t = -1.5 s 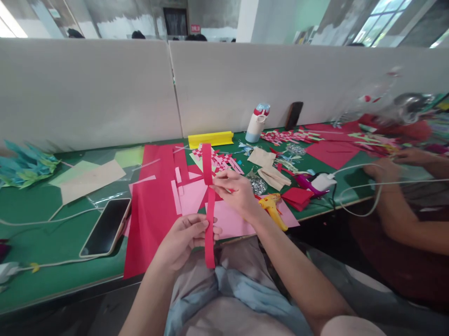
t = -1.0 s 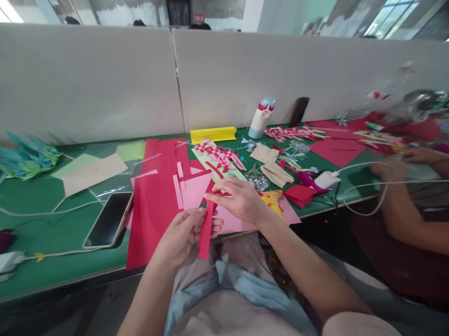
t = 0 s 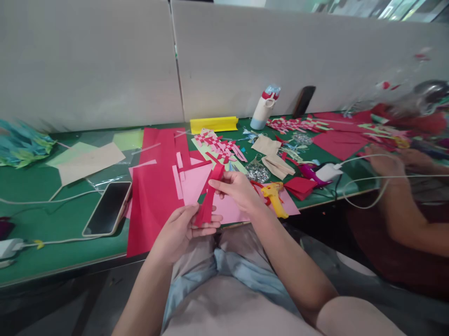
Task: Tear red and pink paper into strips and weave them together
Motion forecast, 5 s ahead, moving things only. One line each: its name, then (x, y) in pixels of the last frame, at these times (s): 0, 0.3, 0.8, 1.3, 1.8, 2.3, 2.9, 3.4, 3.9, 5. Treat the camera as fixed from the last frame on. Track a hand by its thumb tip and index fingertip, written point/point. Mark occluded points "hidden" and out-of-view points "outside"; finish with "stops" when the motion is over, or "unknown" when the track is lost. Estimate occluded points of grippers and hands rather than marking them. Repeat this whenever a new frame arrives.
red paper strip: (210, 196) (212, 192) (214, 189) (213, 192) (212, 189) (212, 189) (212, 189) (211, 191) (210, 194) (204, 214)
left hand: (203, 204)/(212, 209) (213, 217)/(213, 216) (214, 217)/(214, 216) (213, 219)/(214, 220) (209, 224)/(215, 224) (210, 219)/(216, 221) (207, 218)/(216, 222) (209, 221)/(215, 223) (203, 221)/(213, 225) (198, 240)/(204, 245)
right hand: (209, 182)/(213, 185) (211, 179)/(214, 181) (214, 178)/(219, 178) (206, 204)/(209, 205) (202, 202)/(213, 202) (201, 203)/(212, 203) (201, 203)/(210, 203) (200, 204)/(212, 205) (204, 196)/(212, 200) (210, 189)/(213, 192)

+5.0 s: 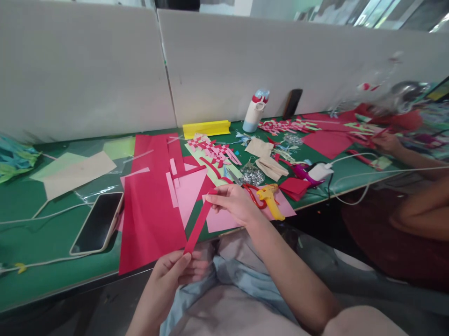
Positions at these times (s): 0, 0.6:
left hand: (195, 252)/(201, 256) (186, 256)/(193, 263)

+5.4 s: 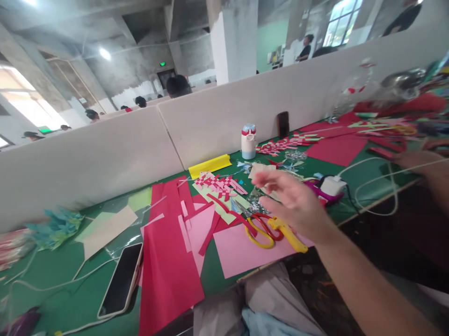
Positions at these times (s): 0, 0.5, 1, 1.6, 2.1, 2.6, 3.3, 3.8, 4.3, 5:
red paper strip: (210, 233) (210, 233) (210, 233) (210, 233) (215, 222) (213, 248) stops
red paper strip: (223, 206) (225, 205) (222, 223) (225, 197) (247, 189) (249, 190) (227, 210) (231, 245) stops
right hand: (261, 198)/(255, 178) (235, 215)/(236, 214) (231, 224)/(229, 227) (231, 201)/(228, 205) (247, 190)/(244, 192) (248, 192)/(246, 196) (227, 221)/(222, 223) (236, 201)/(237, 204) unknown

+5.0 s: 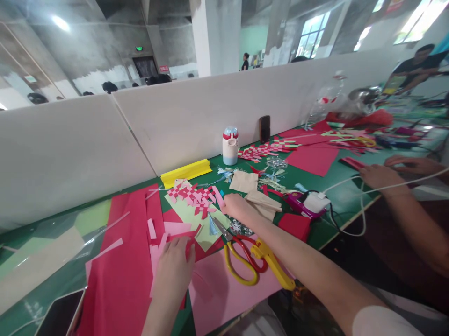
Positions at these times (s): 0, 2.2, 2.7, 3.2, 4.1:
pink paper strip: (218, 196) (153, 308) outside outside outside
left hand: (190, 244)/(193, 242) (127, 294)/(152, 282) outside outside outside
right hand: (226, 207)/(228, 208) (189, 316)/(188, 310) outside/(165, 333) unknown

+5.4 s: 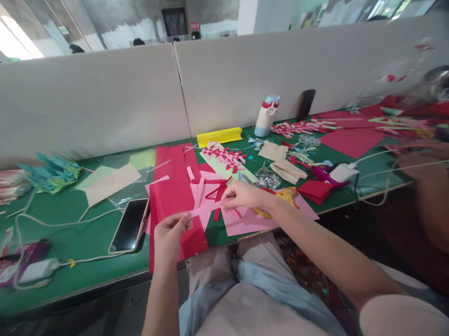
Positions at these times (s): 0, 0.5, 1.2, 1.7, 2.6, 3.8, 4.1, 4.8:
red paper strip: (236, 212) (236, 212) (230, 205) (222, 172) (224, 205) (226, 214) (229, 227) (235, 230)
pink paper strip: (205, 209) (207, 209) (206, 219) (193, 205) (195, 198) (198, 199) (198, 202) (198, 208)
left hand: (190, 214)/(188, 213) (188, 216)/(186, 214) (191, 222)/(189, 218) (172, 216)/(172, 211) (168, 211)/(164, 206) (175, 213)/(171, 209) stops
right hand: (223, 209)/(224, 212) (226, 203)/(228, 207) (218, 190)/(213, 193) (216, 171)/(214, 171) (221, 191)/(220, 186) (225, 199)/(223, 194) (223, 203)/(222, 198) (230, 200)/(229, 201)

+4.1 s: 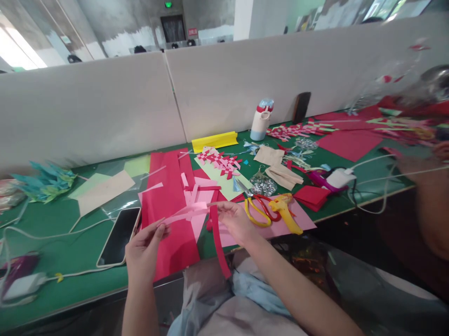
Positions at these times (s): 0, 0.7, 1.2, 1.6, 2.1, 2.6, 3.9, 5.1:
pink paper strip: (187, 214) (186, 220) (188, 215) (191, 219) (192, 215) (193, 212) (200, 210) (199, 216)
left hand: (164, 225)/(162, 220) (164, 227)/(163, 222) (165, 227)/(163, 221) (173, 225)/(172, 220) (176, 219)/(173, 216) (179, 220)/(176, 217) (186, 221)/(184, 218) (192, 219)/(190, 216)
right hand: (212, 215)/(212, 208) (217, 213)/(217, 213) (214, 209)/(214, 207) (205, 216)/(206, 218) (209, 213)/(210, 217) (211, 214)/(210, 214) (214, 214)/(224, 205) (211, 215)/(225, 211)

